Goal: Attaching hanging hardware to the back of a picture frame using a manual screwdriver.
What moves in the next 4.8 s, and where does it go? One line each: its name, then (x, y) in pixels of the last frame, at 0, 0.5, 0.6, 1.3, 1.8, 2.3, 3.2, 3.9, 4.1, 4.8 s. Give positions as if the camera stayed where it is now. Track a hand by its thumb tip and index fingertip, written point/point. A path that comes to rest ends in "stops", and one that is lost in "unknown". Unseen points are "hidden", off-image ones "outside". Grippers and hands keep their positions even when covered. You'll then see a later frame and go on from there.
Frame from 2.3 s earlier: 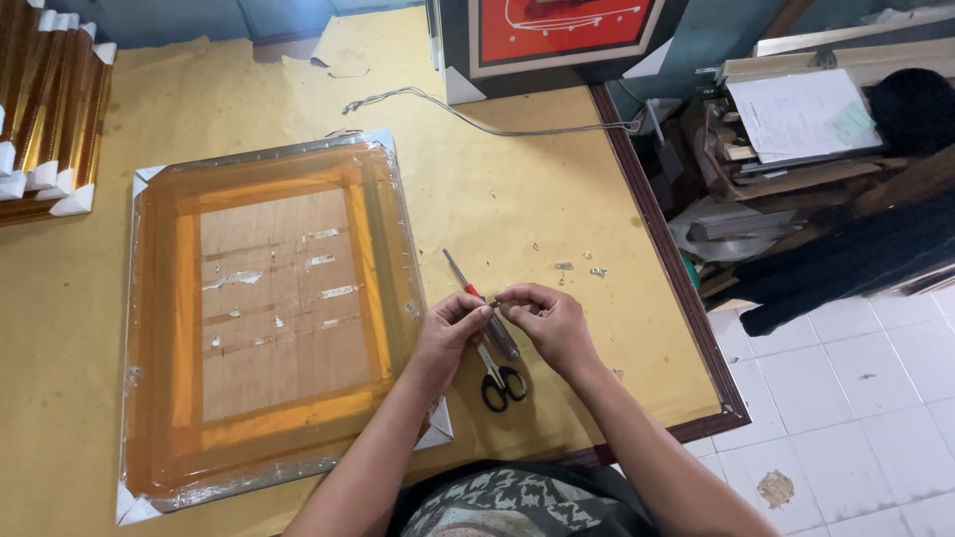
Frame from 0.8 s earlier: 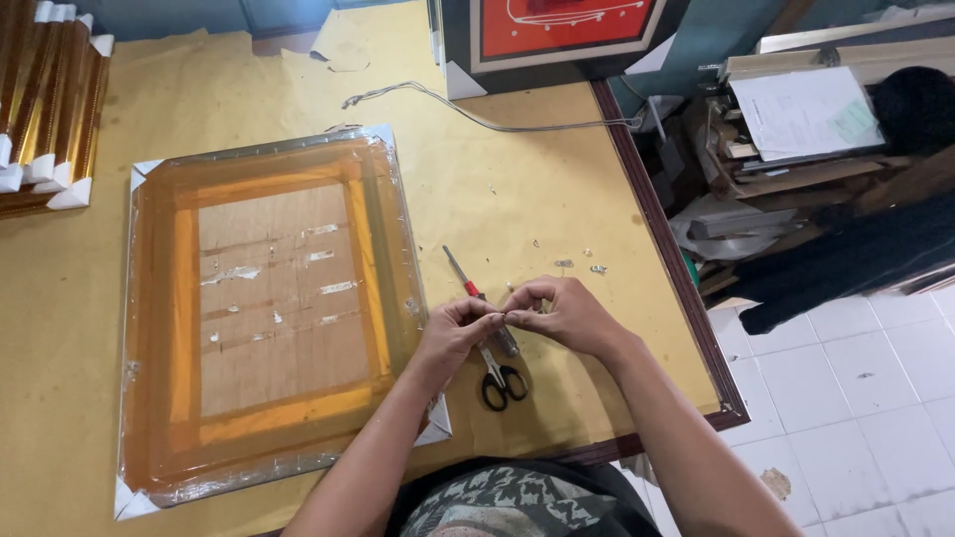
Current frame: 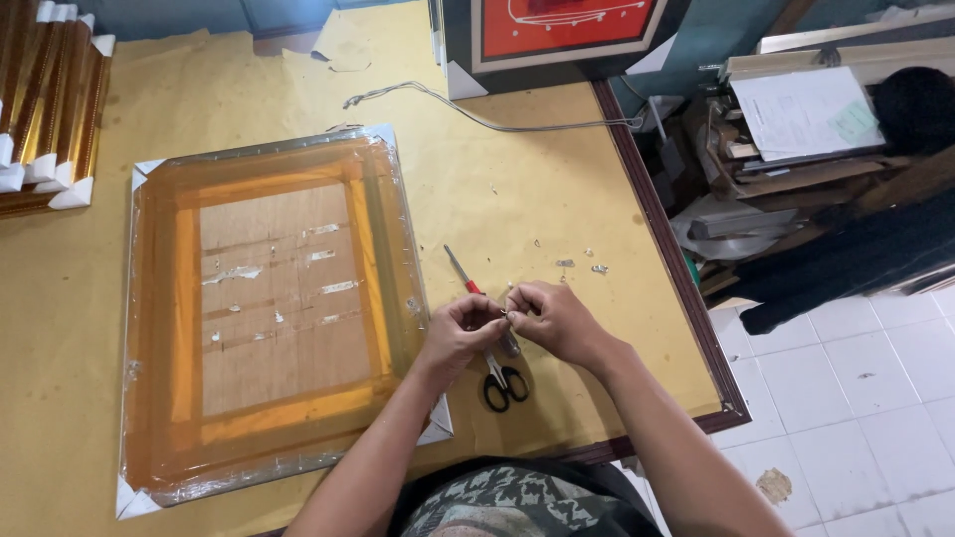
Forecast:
small metal hanger with screw: (504, 313) (504, 317) (505, 315) (506, 314) (505, 313) (523, 322) (517, 361) (383, 349) stops
left hand: (524, 325)/(513, 310) (508, 317)/(507, 314) (511, 318)/(512, 315) (504, 316)/(505, 309) (500, 312)/(501, 309) (527, 338)/(524, 324) (512, 366)/(522, 360) (373, 353)/(375, 342) (381, 357)/(381, 344) (381, 364)/(384, 350)
right hand: (510, 319)/(516, 319) (510, 318)/(519, 318) (509, 319)/(521, 316) (509, 314)/(500, 306) (508, 320)/(511, 317) (517, 333)/(515, 336) (615, 374)/(616, 372) (387, 376)/(388, 362) (388, 367)/(393, 350) (379, 366)/(393, 352)

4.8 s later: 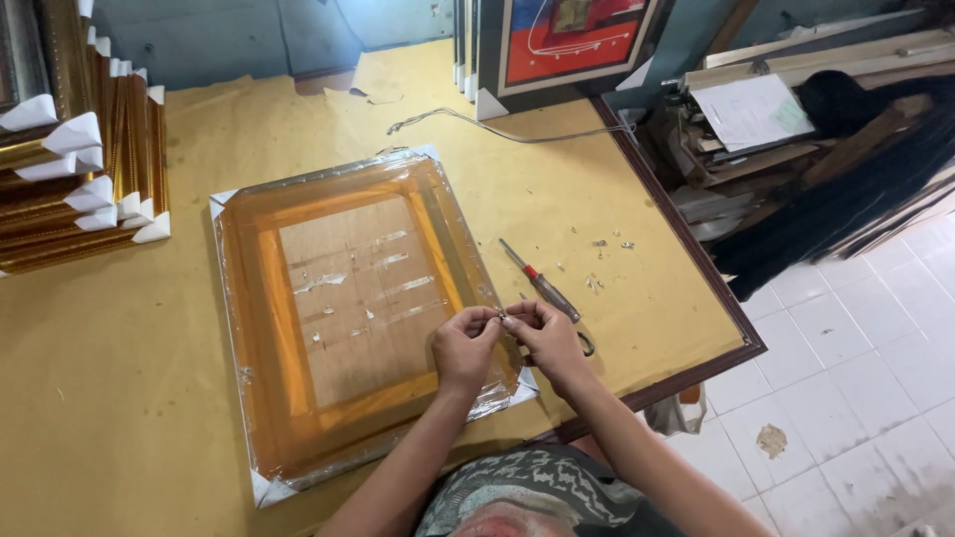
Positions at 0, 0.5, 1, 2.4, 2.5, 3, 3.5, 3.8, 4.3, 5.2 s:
screwdriver with clear handle and red collar: (537, 279) (537, 279) (537, 279) (537, 262) (536, 264) (523, 267) (521, 271) (519, 274) (515, 273) (508, 275)
small metal hanger with screw: (501, 315) (502, 313) (503, 315) (486, 295) (485, 295) (479, 290) (480, 294) stops
left hand: (497, 324)/(497, 313) (499, 324)/(499, 314) (502, 322)/(501, 316) (479, 301)/(483, 294) (478, 301)/(482, 294) (470, 295)/(474, 285) (474, 300)/(478, 292) stops
right hand: (502, 322)/(505, 314) (501, 323)/(501, 321) (510, 319)/(506, 320) (557, 269)/(551, 248) (556, 270)/(547, 248) (540, 276)/(533, 253) (537, 278)/(529, 257) (540, 279)/(524, 264) (537, 278)/(520, 265) (514, 271)/(509, 267)

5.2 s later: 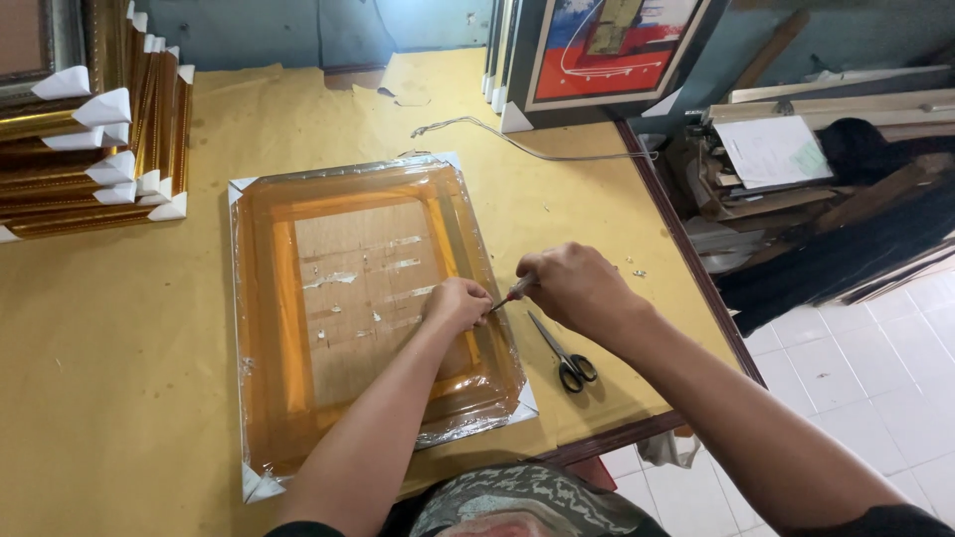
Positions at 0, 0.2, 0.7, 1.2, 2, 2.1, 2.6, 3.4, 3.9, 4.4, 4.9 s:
right hand: (530, 287)/(525, 282) (529, 282)/(547, 288) (537, 300)/(517, 295) (555, 301)/(528, 305) (526, 282)/(546, 285) (546, 304)/(530, 264) (539, 287)/(533, 265) (543, 296)/(520, 298) (549, 290)/(530, 293) (541, 292)/(528, 298) (553, 288)/(520, 291)

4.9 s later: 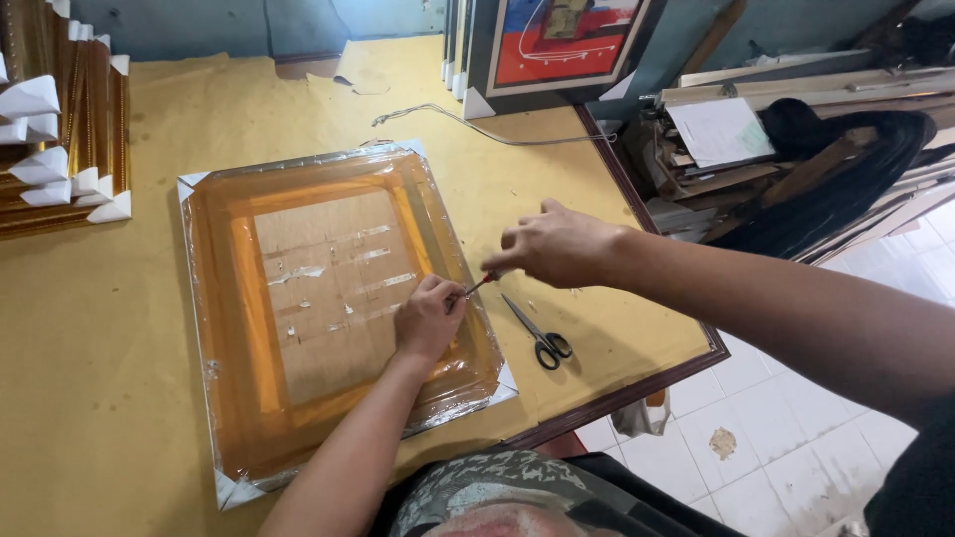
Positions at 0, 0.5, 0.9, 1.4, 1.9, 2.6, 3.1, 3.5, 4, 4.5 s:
screwdriver with clear handle and red collar: (497, 273) (500, 271) (493, 271) (489, 276) (492, 277) (481, 289) (484, 274) (490, 273) (480, 272) (477, 282)
right hand: (525, 268)/(493, 273) (501, 270)/(498, 250) (493, 263)/(491, 274) (496, 274)/(491, 283) (507, 277)/(499, 281) (484, 299)/(491, 303) (496, 273)/(492, 281) (485, 276)/(498, 263) (479, 265)/(474, 276) (475, 287)/(482, 297)

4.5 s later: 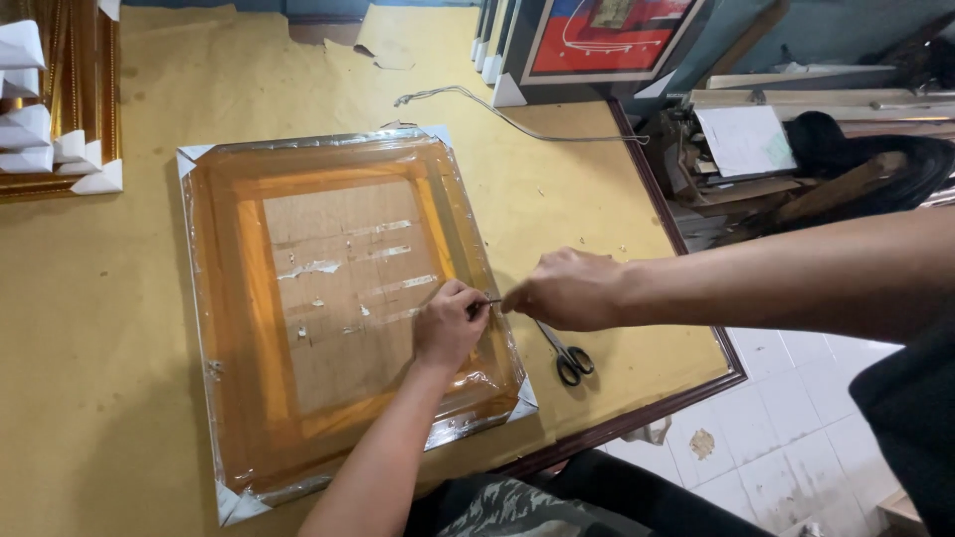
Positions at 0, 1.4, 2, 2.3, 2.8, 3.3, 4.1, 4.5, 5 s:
right hand: (516, 306)/(519, 315) (555, 294)/(535, 311) (537, 300)/(538, 301) (523, 297)/(511, 299) (531, 305)/(532, 305) (536, 291)/(536, 268) (526, 281)/(522, 286) (539, 306)/(534, 306) (510, 292)/(523, 269)

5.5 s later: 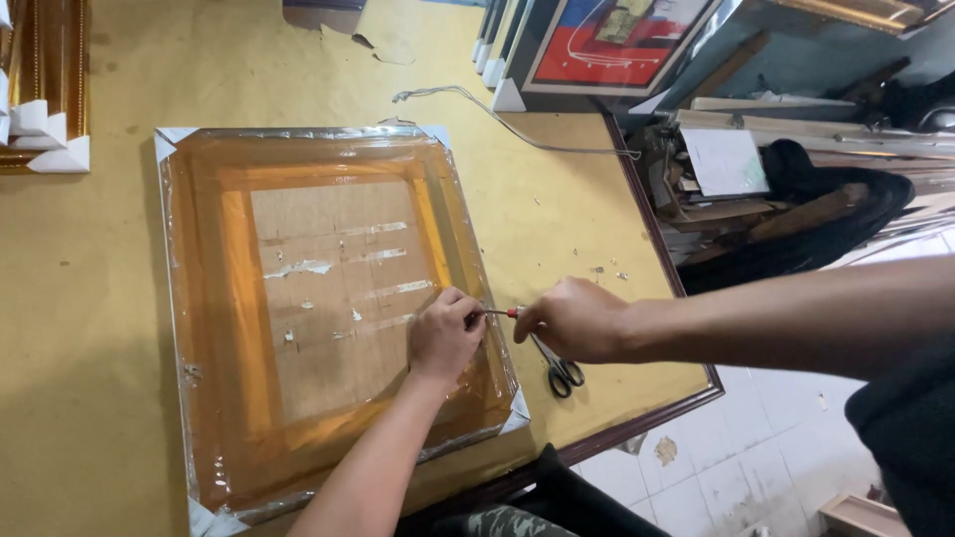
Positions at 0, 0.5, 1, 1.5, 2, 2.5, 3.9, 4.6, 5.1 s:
screwdriver with clear handle and red collar: (524, 313) (522, 303) (509, 305) (516, 313) (502, 347) (503, 321) (557, 349) (602, 341) (638, 333)
small metal hanger with screw: (482, 312) (483, 312) (482, 314) (482, 315) (480, 310) (477, 316) (488, 314) (524, 316) (553, 319)
left hand: (481, 319)/(480, 316) (483, 320)/(480, 315) (481, 319)/(481, 314) (481, 322)/(480, 319) (480, 314)/(478, 318) (479, 322)/(477, 317) (483, 324)/(482, 318) (504, 328)/(502, 322) (615, 335)/(608, 328)
right hand: (536, 326)/(520, 339) (558, 303)/(527, 303) (515, 308)/(492, 315) (542, 313)/(530, 318) (510, 367)/(488, 357) (529, 318)/(519, 324) (585, 340)/(565, 345) (585, 375)/(587, 340) (667, 292)/(668, 270)

